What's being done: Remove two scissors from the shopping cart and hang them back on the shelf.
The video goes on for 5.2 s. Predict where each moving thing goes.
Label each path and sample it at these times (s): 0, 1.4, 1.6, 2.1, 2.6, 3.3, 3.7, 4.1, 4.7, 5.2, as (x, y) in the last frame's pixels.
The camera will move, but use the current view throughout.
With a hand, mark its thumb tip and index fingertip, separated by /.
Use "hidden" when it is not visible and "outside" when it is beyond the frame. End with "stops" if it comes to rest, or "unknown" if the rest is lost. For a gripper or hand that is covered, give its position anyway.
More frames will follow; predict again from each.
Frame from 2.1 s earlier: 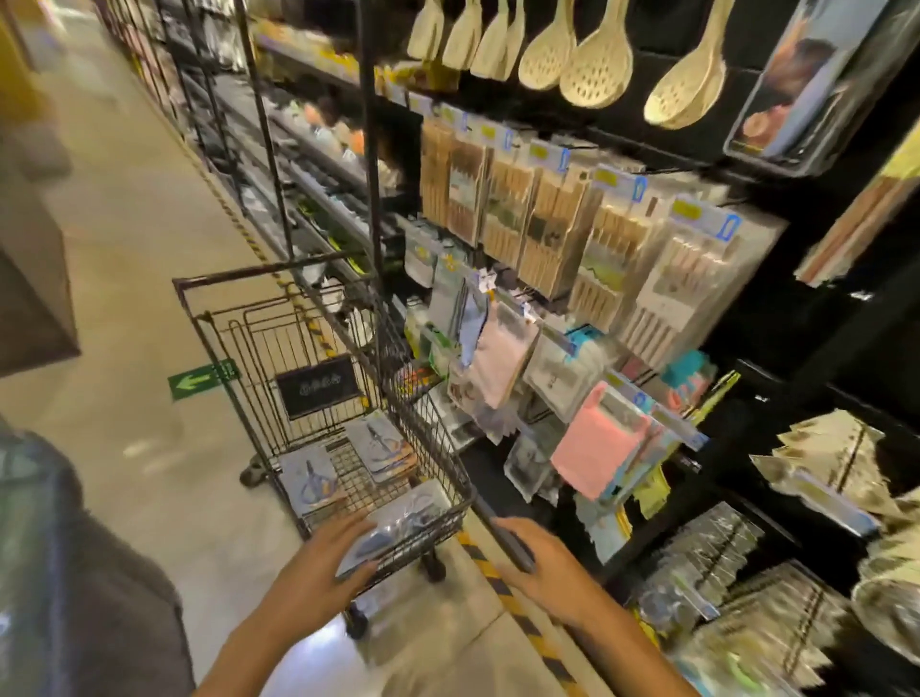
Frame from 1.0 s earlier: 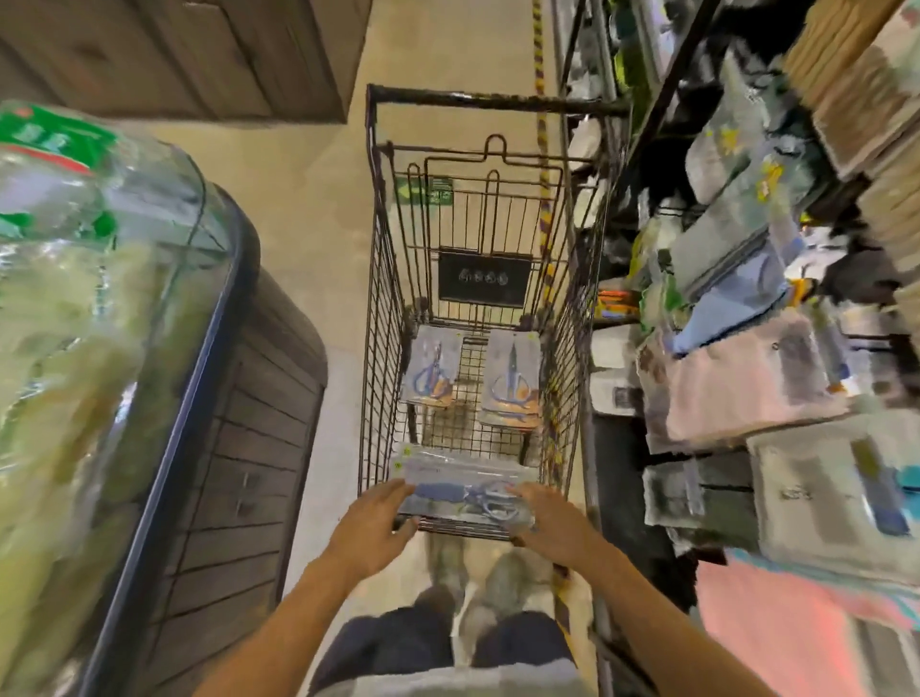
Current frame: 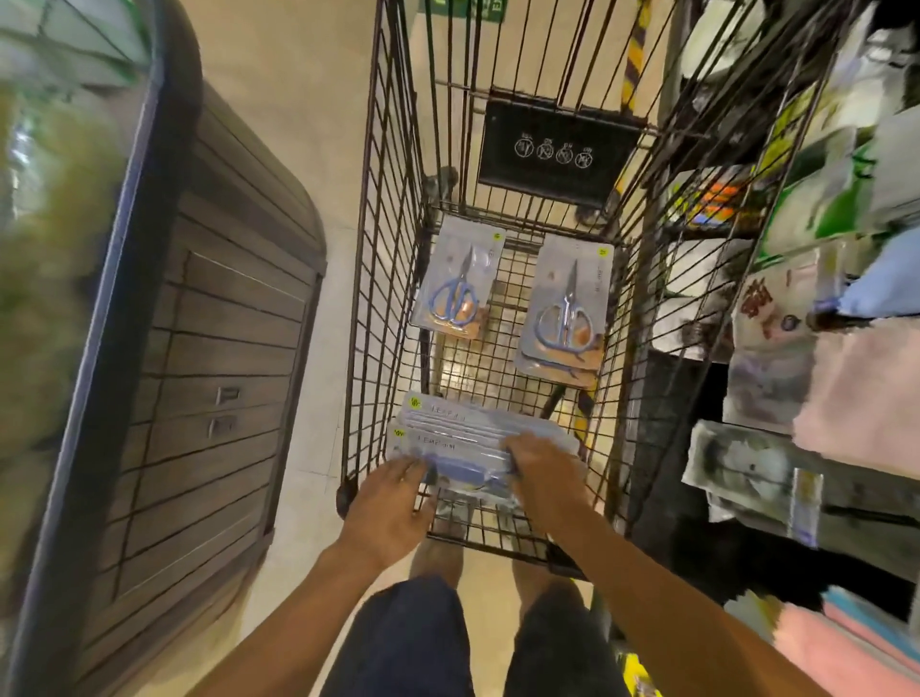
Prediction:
packaged blue kitchen scissors: (467, 463) (407, 411) (409, 412) (412, 392) (496, 409) hidden hidden hidden hidden hidden
packaged light turquoise kitchen scissors: hidden (490, 459) (490, 459) (516, 436) (802, 557) hidden hidden hidden hidden hidden
left hand: (433, 499)/(428, 459) (407, 445)/(369, 367) (408, 446)/(374, 371) (411, 426)/(368, 334) (470, 444)/(409, 225) unknown
right hand: (508, 485)/(505, 454) (514, 488)/(516, 435) (503, 499)/(505, 446) (535, 462)/(537, 406) (770, 584)/outside unknown

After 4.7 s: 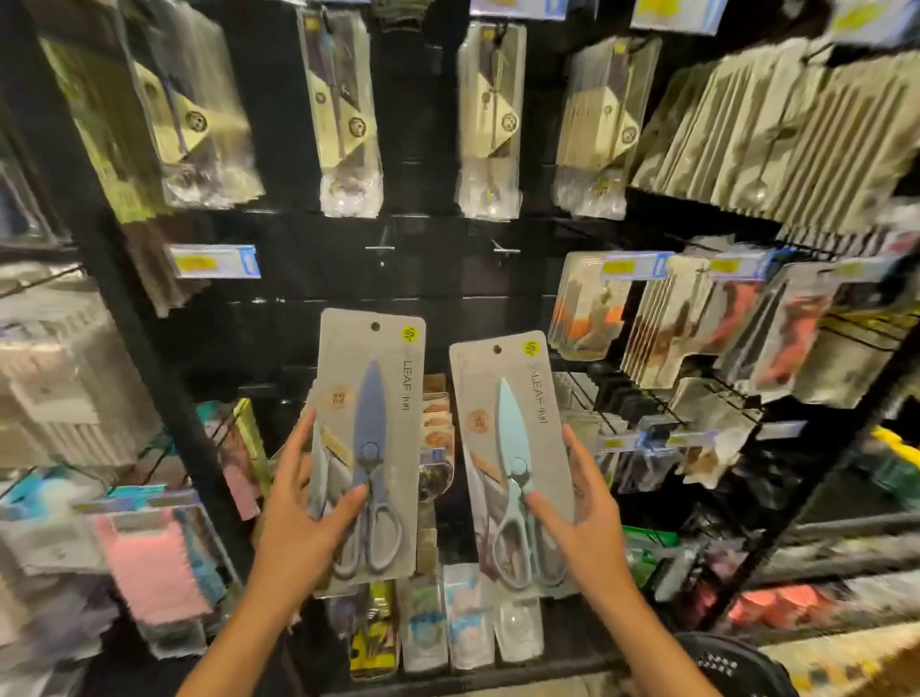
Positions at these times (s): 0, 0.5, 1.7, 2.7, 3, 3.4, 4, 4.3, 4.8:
packaged blue kitchen scissors: (368, 446) (386, 366) (399, 315) (406, 296) (417, 314) (446, 342) (489, 345) (489, 341) (480, 303)
packaged light turquoise kitchen scissors: (515, 464) (497, 389) (489, 332) (469, 243) stops
left hand: (371, 484)/(315, 404) (388, 407)/(341, 336) (397, 361)/(359, 294) (401, 347)/(364, 281) (415, 361)/(376, 297) (442, 384)/(409, 318) (488, 377)/(455, 308) (487, 372)/(454, 310) (478, 331)/(452, 287)
right hand: (530, 494)/(564, 428) (511, 411)/(543, 360) (498, 357)/(529, 312) (479, 334)/(502, 299) (458, 340)/(473, 296) (478, 363)/(495, 313) (521, 355)/(534, 310) (519, 350)/(529, 307) (487, 324)/(504, 275)

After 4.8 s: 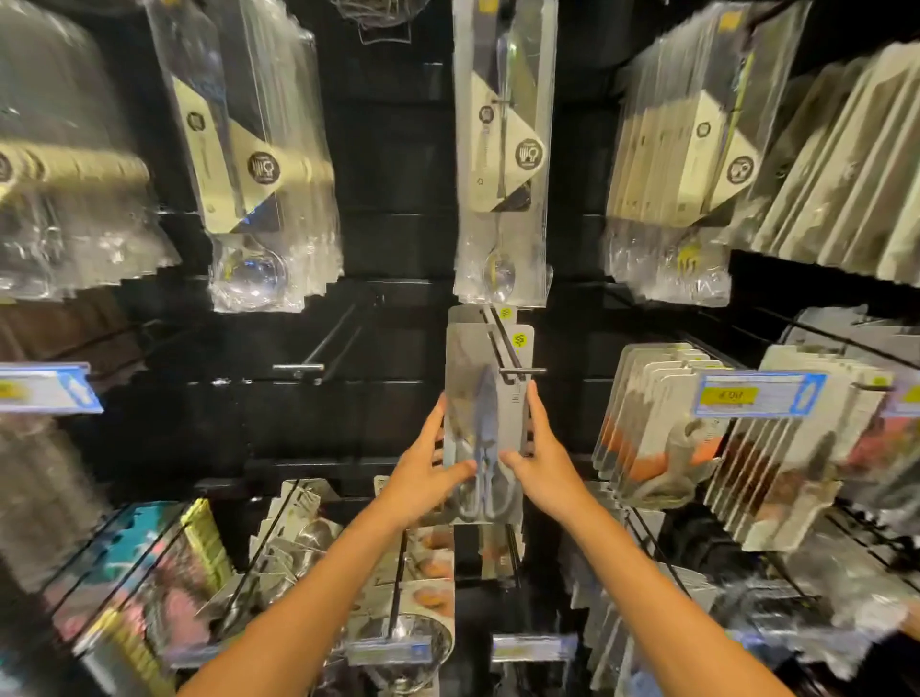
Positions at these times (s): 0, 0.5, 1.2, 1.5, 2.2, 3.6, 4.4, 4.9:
packaged blue kitchen scissors: (487, 424) (489, 382) (428, 433) stops
left hand: (484, 462)/(449, 389) (463, 453)/(441, 395) outside outside unknown
right hand: (499, 448)/(526, 375) (495, 436)/(513, 383) outside/(152, 694) outside outside outside outside outside

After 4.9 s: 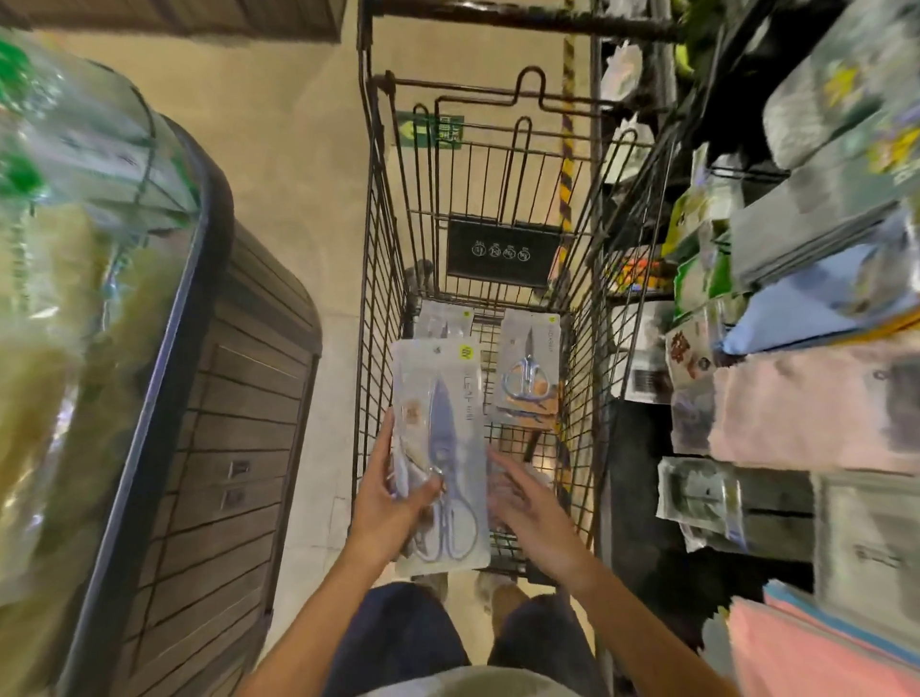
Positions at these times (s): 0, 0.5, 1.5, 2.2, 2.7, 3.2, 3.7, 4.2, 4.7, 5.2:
packaged blue kitchen scissors: (440, 454) (417, 449) (422, 422) (440, 425) outside hidden hidden hidden hidden hidden
packaged blue kitchen scissors: (441, 490) (441, 490) (535, 444) (644, 665) hidden hidden hidden hidden hidden hidden
left hand: (443, 478)/(396, 409) (421, 471)/(388, 414) (425, 449)/(375, 370) (419, 462)/(394, 337) outside/(658, 662) unknown
right hand: (497, 504)/(488, 461) (490, 514)/(491, 469) (533, 475)/(559, 409) (617, 609)/(743, 564) outside unknown

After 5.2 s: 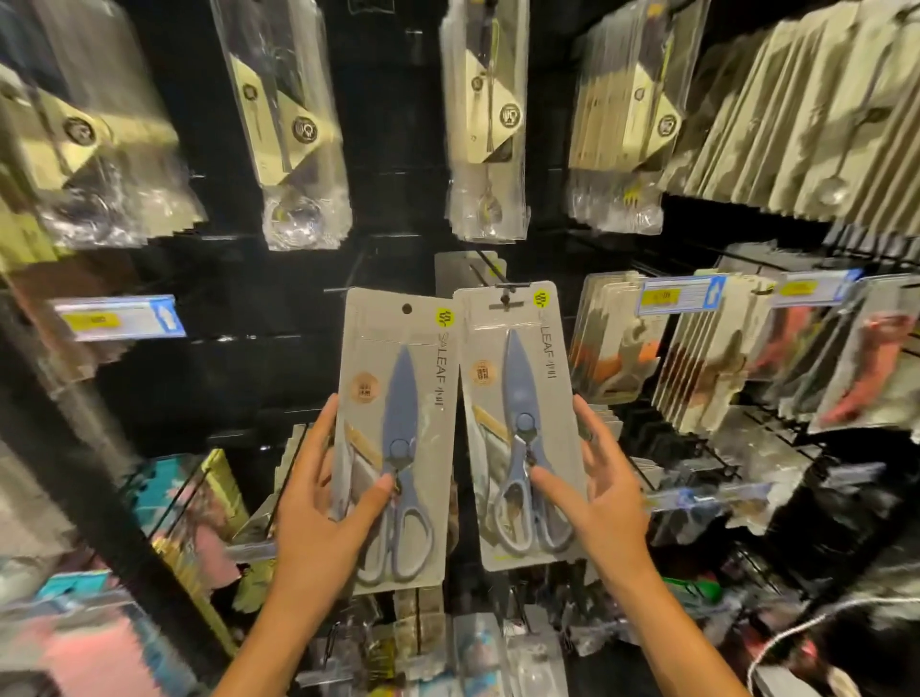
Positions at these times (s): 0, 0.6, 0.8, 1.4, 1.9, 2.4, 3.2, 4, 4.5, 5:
packaged blue kitchen scissors: (397, 440) (404, 420) (404, 406) (411, 379) (409, 379) (429, 405) (498, 410) (486, 375) (476, 343) (478, 329)
packaged blue kitchen scissors: (520, 424) (518, 409) (514, 394) (491, 350) (478, 265) (478, 265) (478, 265) (478, 265) (478, 265) hidden
left hand: (394, 476)/(341, 397) (409, 458)/(353, 381) (410, 444)/(354, 368) (414, 415)/(365, 346) (416, 413)/(365, 344) (434, 437)/(381, 369) (503, 442)/(455, 358) (487, 415)/(450, 351) (487, 379)/(451, 317) (424, 447)/(418, 398)
right hand: (539, 471)/(576, 402) (525, 454)/(566, 391) (518, 440)/(559, 381) (492, 384)/(528, 334) (487, 388)/(520, 348) (485, 408)/(491, 350) (549, 409)/(555, 355) (509, 395)/(536, 333) (484, 365)/(514, 301) (483, 440)/(478, 402)

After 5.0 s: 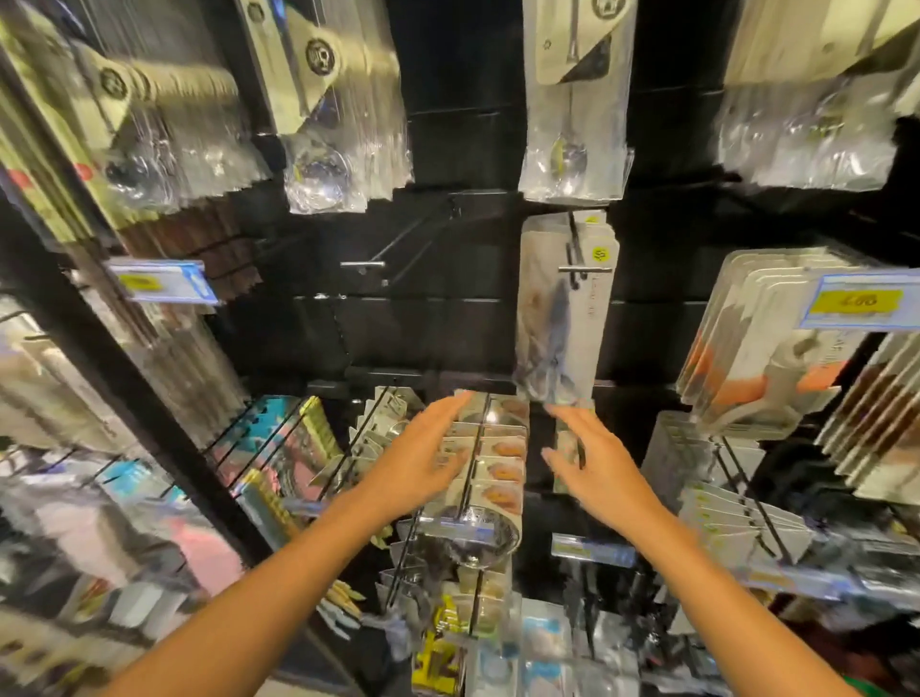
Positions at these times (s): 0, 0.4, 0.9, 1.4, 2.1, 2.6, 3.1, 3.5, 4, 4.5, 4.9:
left hand: (469, 450)/(471, 392) (271, 614)/(277, 551) outside outside outside outside outside outside outside outside outside
right hand: (543, 454)/(544, 406) (359, 579)/(344, 528) outside outside outside outside outside outside outside outside outside

